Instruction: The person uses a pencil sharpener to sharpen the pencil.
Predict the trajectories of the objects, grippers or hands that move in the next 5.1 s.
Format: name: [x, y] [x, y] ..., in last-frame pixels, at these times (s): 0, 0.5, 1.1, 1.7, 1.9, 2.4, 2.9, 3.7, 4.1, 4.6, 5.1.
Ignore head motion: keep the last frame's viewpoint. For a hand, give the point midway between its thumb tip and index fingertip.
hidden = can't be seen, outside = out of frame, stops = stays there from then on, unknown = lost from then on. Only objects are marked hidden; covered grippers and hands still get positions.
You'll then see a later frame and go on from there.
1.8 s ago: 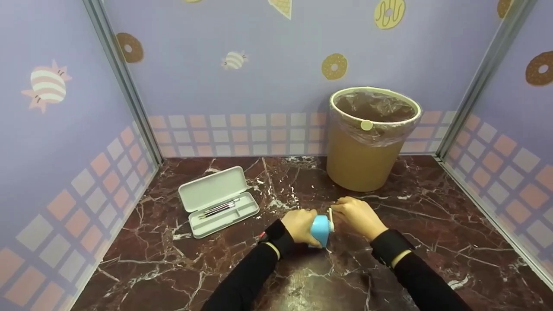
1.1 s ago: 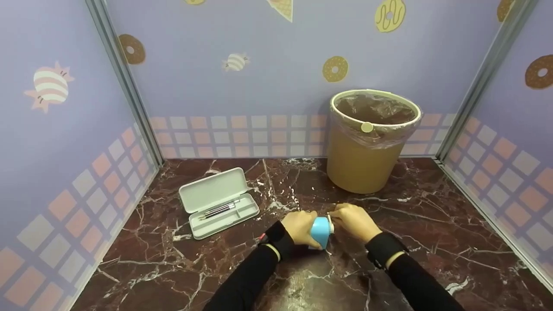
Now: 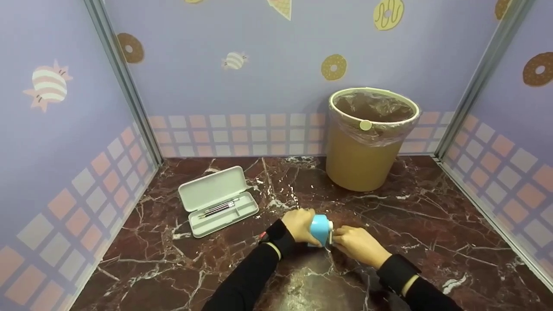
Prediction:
right hand: [330, 241] [333, 243] [336, 230] [333, 213] [331, 210] [329, 206] [328, 206] [330, 226] [329, 233] [332, 240] [336, 243]

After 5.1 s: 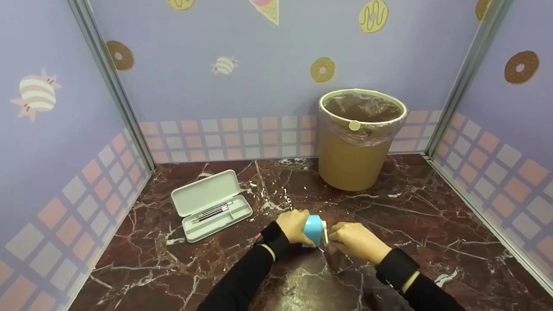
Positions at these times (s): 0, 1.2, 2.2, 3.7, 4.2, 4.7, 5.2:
right hand: [329, 243] [327, 214] [322, 210] [325, 240] [330, 241] [330, 231] [328, 221]

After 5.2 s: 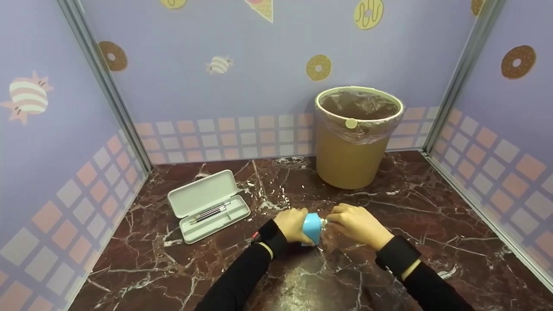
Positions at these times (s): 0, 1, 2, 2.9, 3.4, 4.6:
right hand: [326, 220] [324, 210] [322, 229] [327, 241] [330, 233] [324, 211]

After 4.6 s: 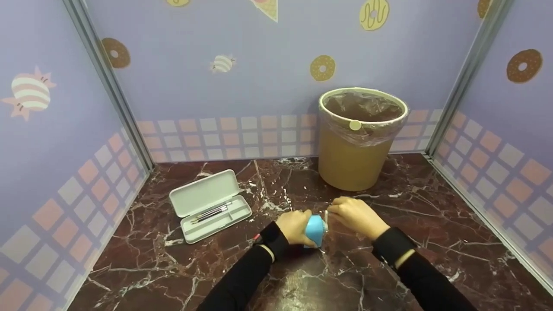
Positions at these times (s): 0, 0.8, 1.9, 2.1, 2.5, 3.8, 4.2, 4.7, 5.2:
right hand: [326, 213] [321, 214] [325, 238] [326, 240] [328, 243] [325, 210] [323, 208] [322, 210] [321, 212]

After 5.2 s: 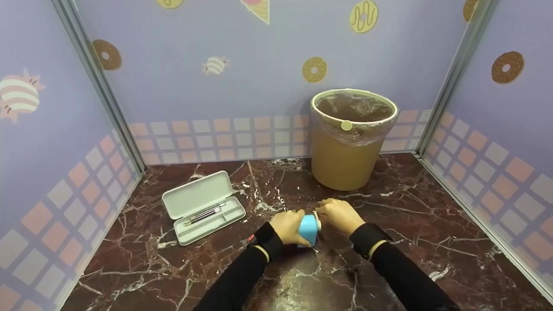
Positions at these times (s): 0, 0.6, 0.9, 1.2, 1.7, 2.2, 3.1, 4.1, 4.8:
right hand: [315, 211] [316, 214] [315, 214] [315, 214] [318, 227] [320, 239] [325, 238] [320, 208] [316, 209]

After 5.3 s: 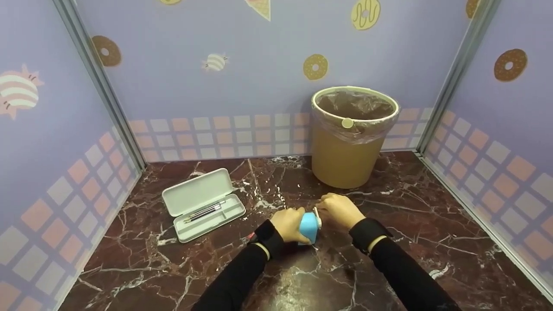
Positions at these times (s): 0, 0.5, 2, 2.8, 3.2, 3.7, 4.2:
right hand: [316, 210] [319, 223] [325, 230] [319, 208] [317, 205] [317, 214] [319, 225]

